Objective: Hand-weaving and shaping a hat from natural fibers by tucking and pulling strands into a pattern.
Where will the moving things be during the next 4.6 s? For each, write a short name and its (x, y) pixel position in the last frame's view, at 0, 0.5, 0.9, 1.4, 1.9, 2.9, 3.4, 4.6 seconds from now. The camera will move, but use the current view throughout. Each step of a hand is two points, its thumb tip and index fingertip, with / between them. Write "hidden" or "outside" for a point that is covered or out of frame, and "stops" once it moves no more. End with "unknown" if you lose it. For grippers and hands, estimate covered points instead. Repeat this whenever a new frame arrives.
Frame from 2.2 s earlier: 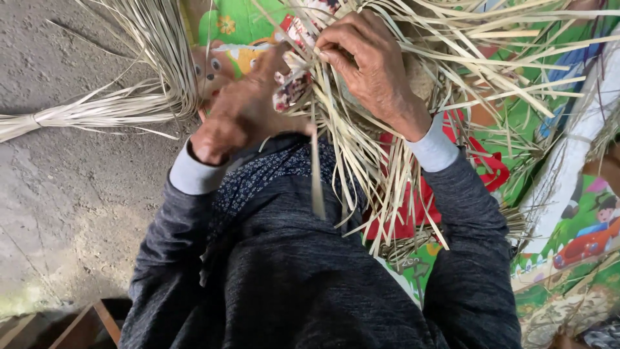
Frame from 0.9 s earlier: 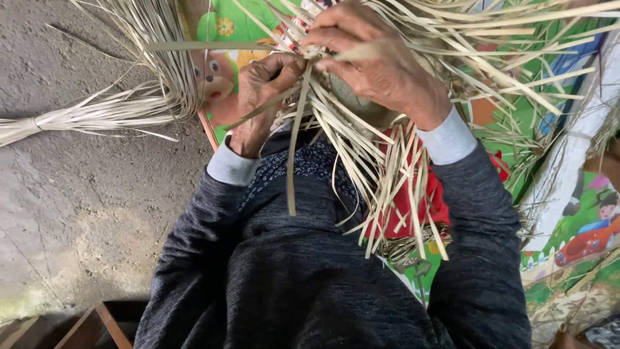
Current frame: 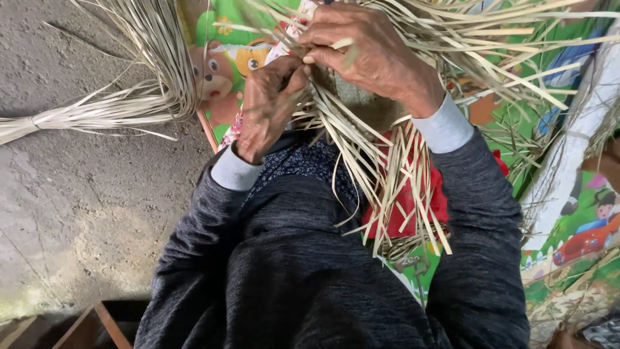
left hand: (304, 70)/(310, 82) (303, 68)/(302, 66) (301, 75)/(305, 69) (314, 68)/(317, 70) (303, 62)/(314, 71) (311, 59)/(314, 67) (324, 61)/(311, 71) (321, 51)/(315, 63)
right hand: (303, 53)/(307, 47) (304, 57)/(301, 44) (309, 68)/(309, 65) (304, 46)/(304, 34) (328, 65)/(327, 60) (314, 35)/(311, 35) (311, 44)/(319, 35) (312, 32)/(312, 28)

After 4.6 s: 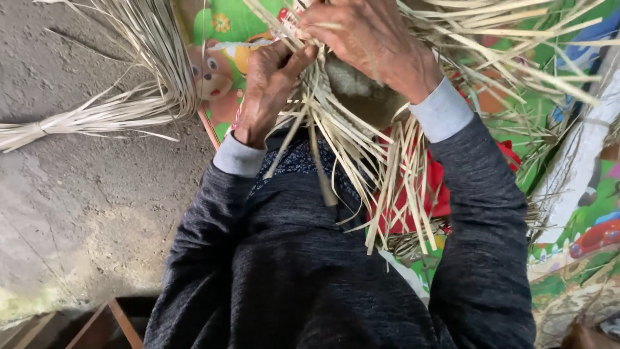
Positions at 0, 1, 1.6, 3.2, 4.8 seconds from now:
partly woven straw hat: (370, 66) (366, 66) (372, 66) (380, 64) (382, 71)
left hand: (316, 48)/(311, 60) (310, 44)/(310, 62) (317, 46)/(305, 72) (321, 44)/(308, 65) (323, 44)/(302, 72)
right hand: (305, 29)/(306, 25) (304, 22)/(315, 15) (330, 70)/(331, 61) (332, 41)/(340, 42) (313, 91)/(351, 31)

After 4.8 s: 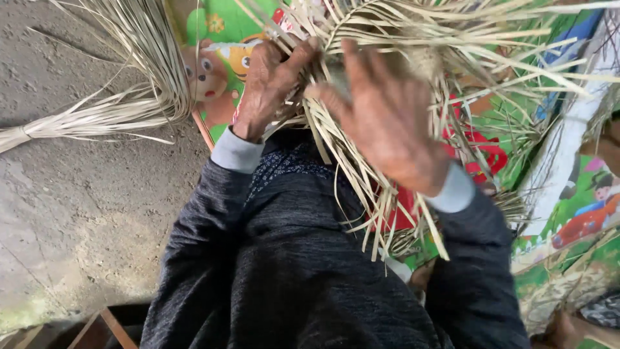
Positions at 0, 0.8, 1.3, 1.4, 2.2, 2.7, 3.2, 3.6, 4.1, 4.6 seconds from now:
partly woven straw hat: (378, 70) (378, 72) (382, 70) (385, 71) (380, 74) (371, 79) (369, 74) (367, 74) (365, 77) (371, 78)
left hand: (319, 43)/(297, 72) (330, 44)/(316, 62) (321, 43)/(320, 49) (321, 45)/(325, 36) (323, 30)/(305, 14) (289, 87)/(281, 81) (286, 68)/(283, 83) (290, 73)/(294, 82) (292, 70)/(292, 85) (298, 77)/(287, 97)
right hand: (312, 90)/(348, 30) (314, 131)/(317, 90) (342, 76)/(339, 46) (341, 64)/(335, 32) (247, 134)/(250, 128) (245, 153)/(240, 134) (332, 85)/(326, 86) (329, 83)/(326, 59) (320, 36)/(316, 26) (297, 63)/(305, 67)

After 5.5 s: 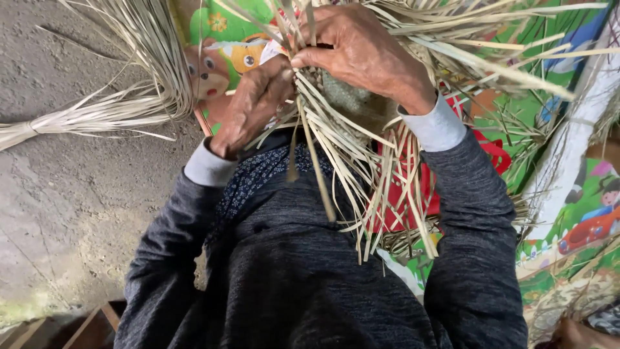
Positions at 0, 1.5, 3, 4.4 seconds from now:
left hand: (290, 74)/(290, 91) (295, 70)/(305, 77) (296, 66)/(294, 80) (292, 73)/(290, 64)
right hand: (290, 61)/(290, 58) (293, 58)/(298, 51) (293, 50)/(293, 38) (301, 20)/(301, 20)

